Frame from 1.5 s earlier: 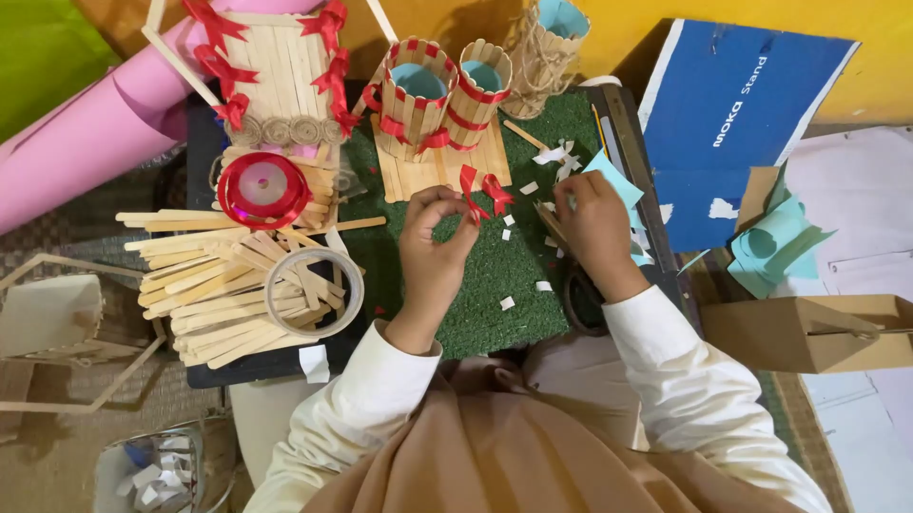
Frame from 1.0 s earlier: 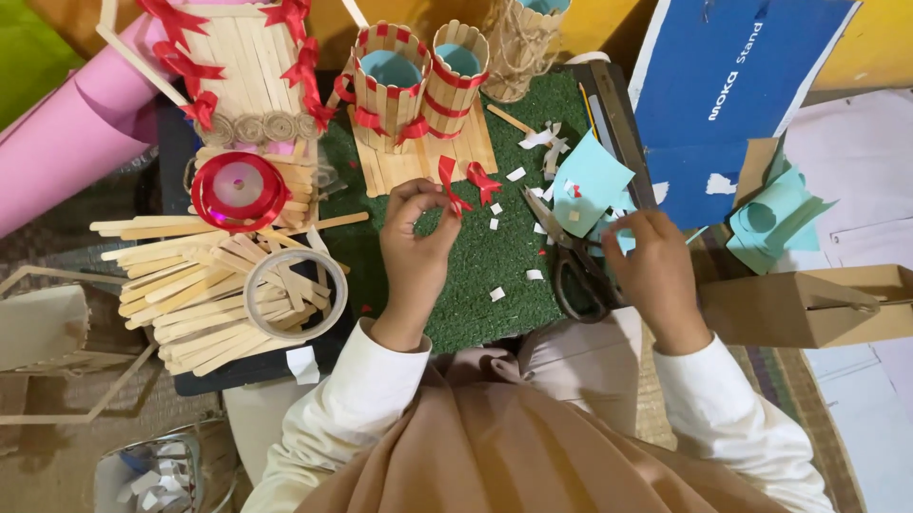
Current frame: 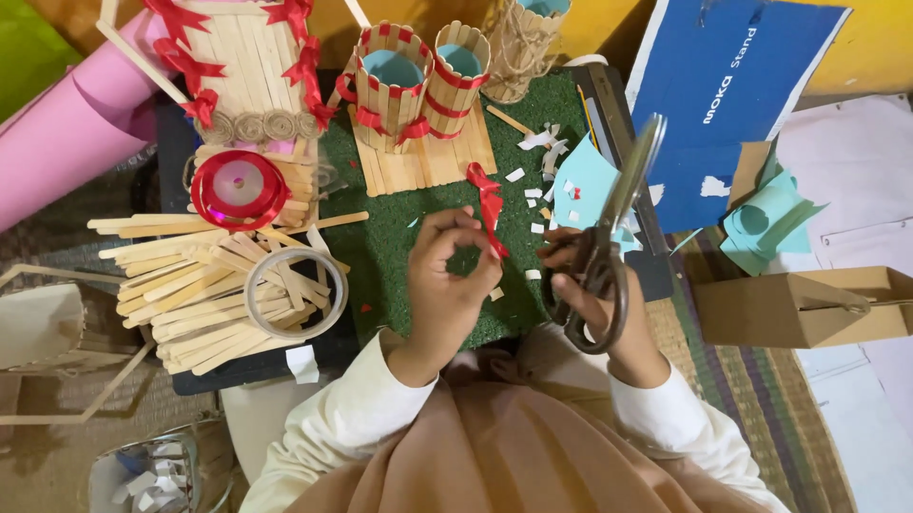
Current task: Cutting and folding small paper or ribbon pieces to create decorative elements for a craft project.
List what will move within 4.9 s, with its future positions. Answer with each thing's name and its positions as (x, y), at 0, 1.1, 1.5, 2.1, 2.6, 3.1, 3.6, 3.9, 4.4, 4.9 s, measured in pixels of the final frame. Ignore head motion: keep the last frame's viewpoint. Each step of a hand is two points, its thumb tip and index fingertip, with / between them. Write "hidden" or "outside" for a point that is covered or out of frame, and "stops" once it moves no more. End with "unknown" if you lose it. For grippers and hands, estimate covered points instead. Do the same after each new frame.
red ribbon bow: (492, 228) (462, 220) (444, 218) (471, 226) (469, 225) (472, 226) (473, 225) (447, 218) (470, 231) (479, 234)
dark-handled metal scissors: (603, 235) (561, 242) (528, 313) (530, 308) (525, 306) (523, 307) (521, 307) (528, 314) (532, 325) (529, 312)
left hand: (499, 253)/(490, 253) (475, 241)/(472, 246) (470, 237)/(466, 244) (497, 249)/(492, 260) (494, 250)/(491, 260) (496, 252)/(493, 259) (494, 253)/(490, 260) (469, 235)/(464, 248) (492, 248)/(486, 261) (501, 254)/(494, 268)
right hand: (545, 277)/(543, 261) (519, 271)/(536, 254) (556, 373)/(513, 337) (542, 359)/(509, 322) (541, 364)/(515, 327) (542, 369)/(516, 329) (542, 370)/(512, 331) (557, 378)/(515, 338) (565, 390)/(517, 349) (558, 383)/(518, 342)

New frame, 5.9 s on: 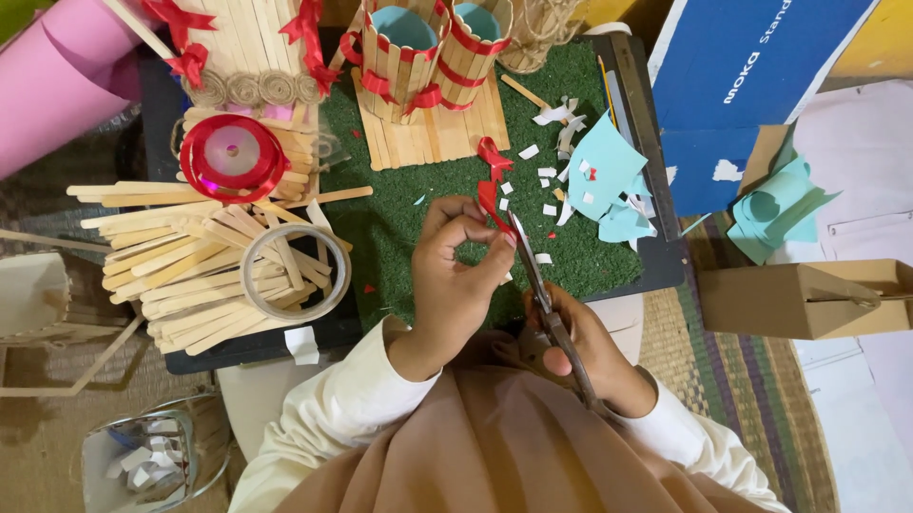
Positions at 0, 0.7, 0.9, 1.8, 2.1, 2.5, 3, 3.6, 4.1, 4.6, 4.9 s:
red ribbon bow: (492, 208) (502, 211) (506, 213) (527, 234) (533, 206) (511, 213) (462, 178) (466, 189) (468, 185) (480, 187) (471, 187)
dark-handled metal scissors: (542, 296) (603, 232) (605, 216) (583, 201) stops
left hand: (515, 242)/(507, 253) (520, 226)/(511, 225) (519, 227)/(508, 225) (537, 244)/(522, 246) (523, 236)/(527, 220) (534, 243)/(512, 235) (482, 194)/(472, 200) (483, 194)/(472, 199) (481, 195)/(476, 196) (494, 210)/(490, 188) (497, 199)/(489, 193)
right hand: (557, 374)/(531, 324) (575, 266)/(616, 259) (597, 248)/(632, 237) (539, 254)/(534, 254) (551, 227)/(549, 231) (534, 229)/(534, 233) (498, 193)/(493, 177) (491, 197)/(486, 189) (492, 195)/(490, 180) (494, 208)/(497, 196) (486, 215)/(497, 188)

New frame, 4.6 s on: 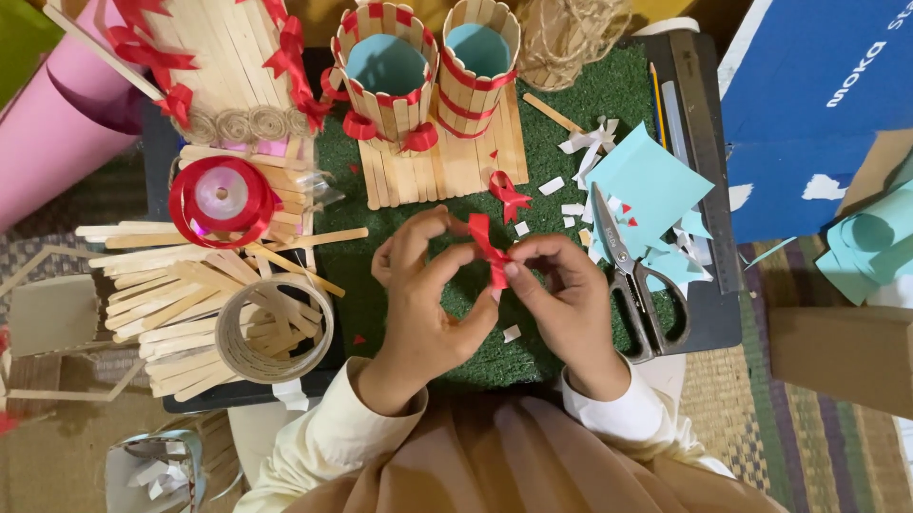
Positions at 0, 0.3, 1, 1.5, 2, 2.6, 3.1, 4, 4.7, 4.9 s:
left hand: (499, 286)/(496, 260) (503, 275)/(494, 266) (499, 268)/(481, 269) (504, 273)/(493, 264) (498, 273)/(491, 266) stops
right hand: (508, 271)/(512, 258) (498, 279)/(512, 248) (505, 280)/(507, 260) (513, 266)/(504, 257) (504, 281)/(500, 264) (514, 277)/(507, 272) stops

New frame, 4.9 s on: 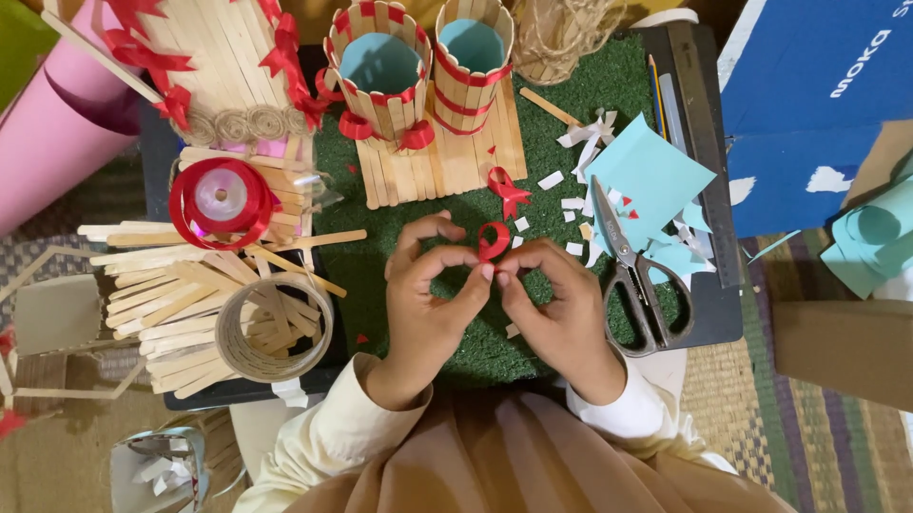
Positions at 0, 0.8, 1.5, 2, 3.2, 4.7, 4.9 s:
red ribbon bow: (492, 244) (484, 311) (478, 268) (465, 263) (474, 255) (421, 273) (416, 279)
dark-handled metal scissors: (626, 255) (626, 255) (626, 255) (626, 255) (626, 255) (524, 382) (496, 390)
left hand: (491, 267)/(484, 268) (506, 301)/(501, 294) (511, 288)/(496, 278) (492, 275)/(483, 270) (496, 272)/(488, 272) (451, 296)/(445, 296) (447, 306)/(441, 305)
right hand: (504, 274)/(499, 274) (520, 298)/(505, 304) (521, 280)/(511, 283) (515, 272)/(498, 273) (505, 275)/(504, 280) (544, 460)/(512, 371) (513, 453)/(492, 364)

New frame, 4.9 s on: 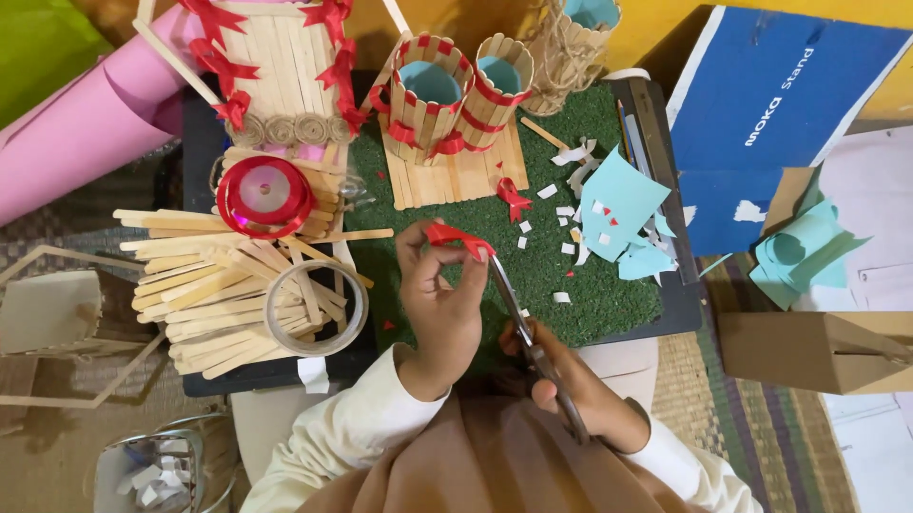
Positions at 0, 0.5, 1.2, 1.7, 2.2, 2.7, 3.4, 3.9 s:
red ribbon bow: (461, 239) (473, 248) (481, 248) (479, 248) (479, 247) (469, 250) (478, 247) (477, 246)
left hand: (487, 260)/(481, 261) (504, 268)/(492, 272) (508, 269)/(492, 270) (509, 268)/(496, 271) (509, 270)/(497, 271) (501, 269)/(491, 270) (509, 270)/(496, 273) (509, 267)/(495, 272)
right hand: (543, 385)/(503, 336) (536, 379)/(505, 315) (534, 369)/(508, 323) (539, 375)/(511, 320) (540, 380)/(511, 318) (538, 388)/(515, 309) stops

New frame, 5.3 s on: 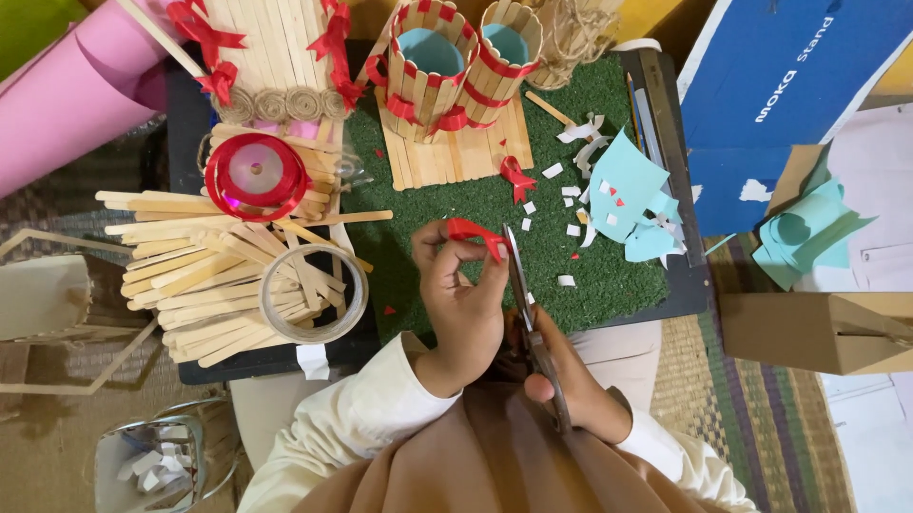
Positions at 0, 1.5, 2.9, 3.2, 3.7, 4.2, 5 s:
red ribbon bow: (478, 234) (483, 236) (487, 240) (487, 242) (490, 243) (495, 225) (547, 222)
dark-handled metal scissors: (529, 319) (529, 317) (530, 318) (531, 317) (531, 317) (599, 249) hidden
left hand: (509, 255)/(494, 261) (513, 261)/(500, 267) (518, 266)/(503, 269) (515, 267)/(503, 273) (518, 268)/(504, 272) (520, 246)/(510, 254) (526, 235)/(520, 239)
right hand: (541, 391)/(507, 311) (540, 394)/(510, 312) (538, 392)/(509, 311) (540, 391)/(513, 298) (536, 395)/(510, 309) (562, 284)/(609, 275) (545, 235)/(548, 223)

